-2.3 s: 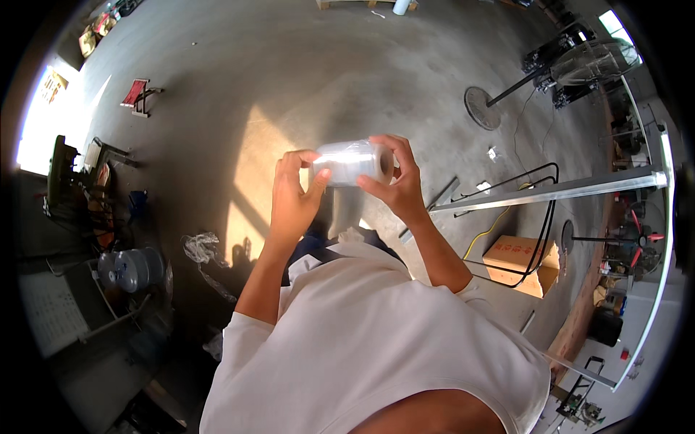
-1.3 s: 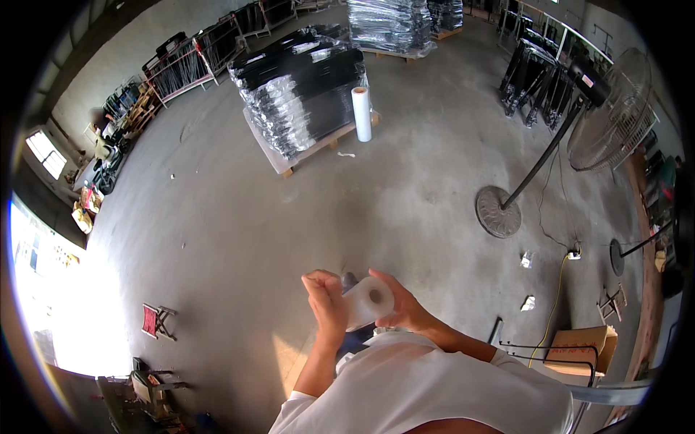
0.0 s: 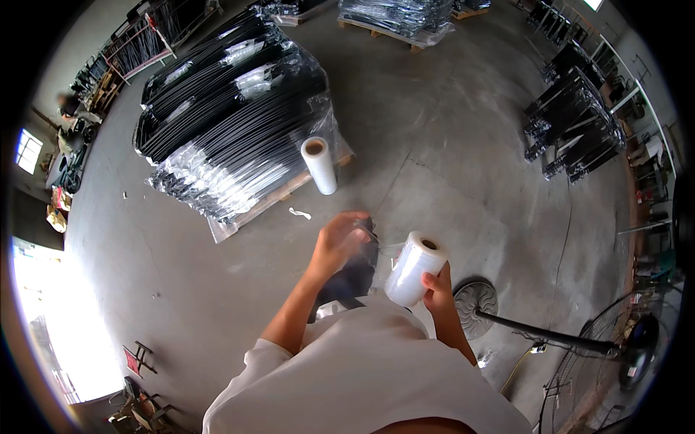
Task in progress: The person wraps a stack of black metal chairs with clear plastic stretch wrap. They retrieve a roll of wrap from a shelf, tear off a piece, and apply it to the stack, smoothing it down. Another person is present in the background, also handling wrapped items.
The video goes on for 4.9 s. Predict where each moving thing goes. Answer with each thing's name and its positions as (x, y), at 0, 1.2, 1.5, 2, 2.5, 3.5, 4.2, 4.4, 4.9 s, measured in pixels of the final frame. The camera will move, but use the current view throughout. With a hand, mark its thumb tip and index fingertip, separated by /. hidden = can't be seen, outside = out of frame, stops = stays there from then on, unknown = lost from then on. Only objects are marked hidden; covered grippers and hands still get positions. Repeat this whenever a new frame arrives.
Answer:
small roll of clear stretch wrap: (415, 269) (379, 9) (336, 6) (263, 32) (252, 44) (251, 44) (238, 52) (241, 52) (247, 68)
left hand: (364, 229)/(367, 217) (344, 14)/(344, 17) (302, 20)/(305, 23) (247, 58)/(249, 61) (246, 75)/(246, 76) (252, 56)/(254, 65) (252, 56)/(254, 63) (251, 55)/(253, 61) (245, 54)/(249, 61)
right hand: (422, 277)/(415, 246) (383, 0)/(370, 12) outside/(329, 8) (257, 32)/(257, 33) (248, 46)/(246, 45) (247, 44)/(243, 47) (244, 54)/(232, 51) (242, 53)/(234, 51) (238, 65)/(240, 75)

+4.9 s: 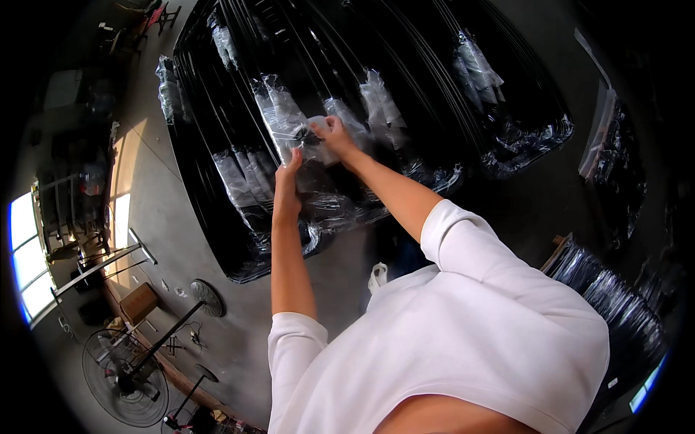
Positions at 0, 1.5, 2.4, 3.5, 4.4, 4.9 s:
small roll of clear stretch wrap: (320, 137) (315, 145) hidden (243, 165) (240, 143) (228, 137)
bundle of black metal chair frames: (280, 114) (273, 108) (275, 105) (259, 110) (247, 105) (250, 111)
left hand: (296, 149)/(307, 151) (285, 146)/(296, 143) (297, 149)/(307, 148) (225, 181)/(245, 158) (234, 152)/(243, 144) (233, 149)/(245, 142)
right hand: (310, 124)/(324, 119) (306, 126)/(304, 129) (260, 112)/(269, 108) (249, 107)/(257, 109) (232, 142)/(255, 117) (218, 148)/(244, 102)

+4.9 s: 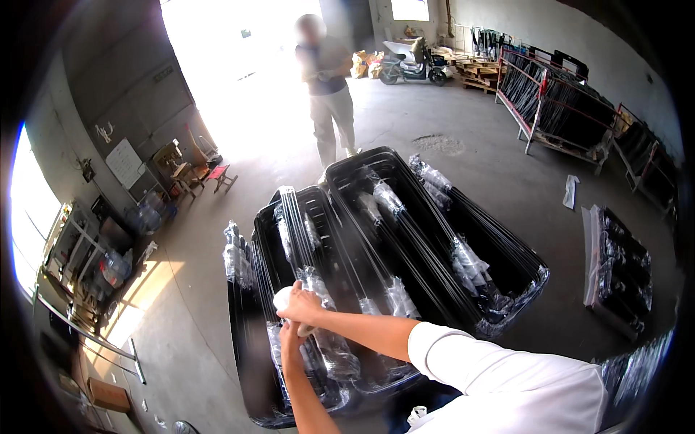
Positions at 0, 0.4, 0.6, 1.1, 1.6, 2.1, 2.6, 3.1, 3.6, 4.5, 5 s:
small roll of clear stretch wrap: (291, 307) (327, 300) (353, 308) (349, 323) (351, 326) (344, 328) (346, 327) (348, 330) hidden hidden (299, 335)
left hand: (299, 314)/(304, 314) (339, 338)/(318, 317) (338, 338)/(326, 325) (319, 324)/(324, 328) (342, 313)/(303, 316) (309, 319)/(317, 323) (329, 320)/(336, 323) (343, 316)/(349, 319) (348, 308)/(354, 309) (319, 334)/(327, 328) (279, 334)/(297, 323)
right hand: (284, 312)/(306, 286) (309, 300)/(330, 282) (340, 302)/(347, 302) (346, 311)/(341, 317) (349, 319)/(343, 320) (342, 323)/(337, 327) (342, 318)/(339, 312) (334, 311)/(339, 307) (317, 316)/(333, 287) (309, 331)/(317, 324) (307, 324)/(308, 323)

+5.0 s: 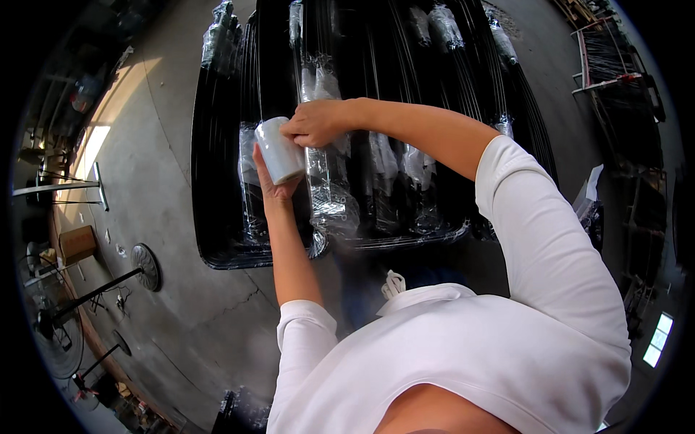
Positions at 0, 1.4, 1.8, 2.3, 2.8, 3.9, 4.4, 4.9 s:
small roll of clear stretch wrap: (280, 150) (183, 233) (281, 202) (465, 229) (494, 231) (510, 222) (516, 207) (480, 199)
bundle of black metal chair frames: (321, 103) (305, 101) (271, 163) stops
left hand: (253, 144)/(281, 131) (160, 239)/(172, 213) (250, 197)/(287, 160) (481, 219)/(461, 211) (507, 218)/(485, 217) (520, 207)/(501, 211) (449, 172)/(436, 155) (390, 176)/(366, 153)
right hand: (298, 137)/(299, 136) (308, 168)/(295, 153) (388, 220)/(385, 219) (505, 225)/(496, 219) (502, 170)/(510, 157) (512, 185)/(500, 178) (528, 196)/(505, 190) (496, 178)/(468, 179)

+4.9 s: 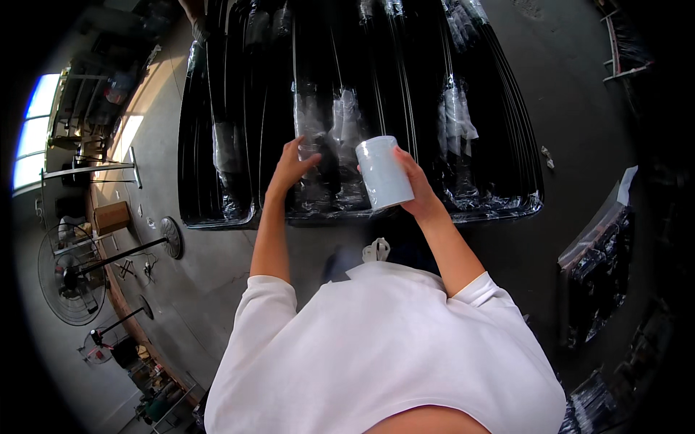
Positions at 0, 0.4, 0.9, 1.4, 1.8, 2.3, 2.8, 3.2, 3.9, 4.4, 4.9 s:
small roll of clear stretch wrap: (383, 173) (353, 163) (383, 179) (392, 201) (404, 214) (429, 219) (474, 204) (444, 165) (458, 170) (503, 169) (470, 145)
bundle of black metal chair frames: (454, 117) (454, 117) (454, 117) (454, 117) (454, 117) (454, 117) (454, 117) (454, 117) (454, 117) (454, 117) (441, 107)
left hand: (314, 154)/(299, 134) (329, 168)/(308, 159) (327, 168)/(300, 157) (382, 195)/(382, 171) (382, 199)/(384, 195) (400, 194)/(397, 195) (446, 176)/(446, 174) (448, 131)/(442, 145) (455, 156)/(454, 158) (471, 157)/(469, 159) (423, 121)/(422, 133)
right hand: (400, 147)/(372, 152) (365, 137)/(345, 141) (399, 157)/(377, 157) (411, 189)/(398, 179) (434, 202)/(403, 188) (454, 213)/(429, 195) (493, 196)/(476, 173) (459, 146)/(453, 143) (469, 151)/(454, 148) (516, 162)/(498, 156) (467, 138)/(470, 128)

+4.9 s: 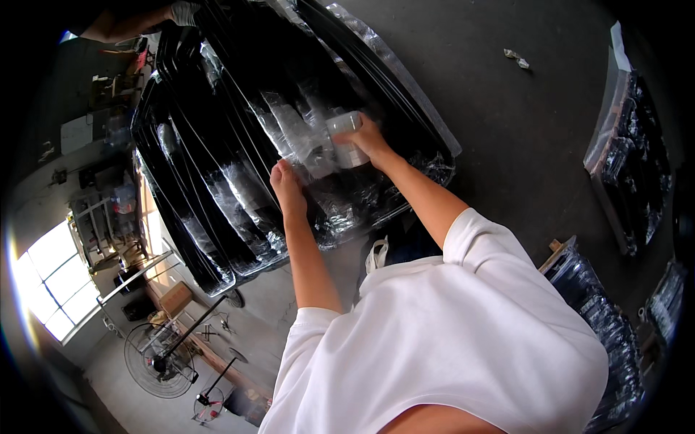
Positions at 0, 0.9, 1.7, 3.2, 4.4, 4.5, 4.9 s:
small roll of clear stretch wrap: (349, 139) (326, 153) (318, 163) (325, 160) (334, 163) (330, 161) (315, 156)
bundle of black metal chair frames: (291, 130) (285, 129) (283, 116) (298, 121) (302, 126) (298, 121) (299, 107)
left hand: (281, 158)/(289, 167) (293, 145)/(309, 136) (291, 154)/(308, 140) (313, 179)/(326, 170) (320, 162)/(329, 162) (320, 158)/(327, 161) (293, 156)/(315, 151)
right hand: (333, 140)/(345, 118) (316, 135)/(324, 127) (294, 156)/(300, 150) (299, 164)/(320, 119) (303, 126)/(302, 117) (278, 159)/(281, 149) (304, 156)/(315, 142)

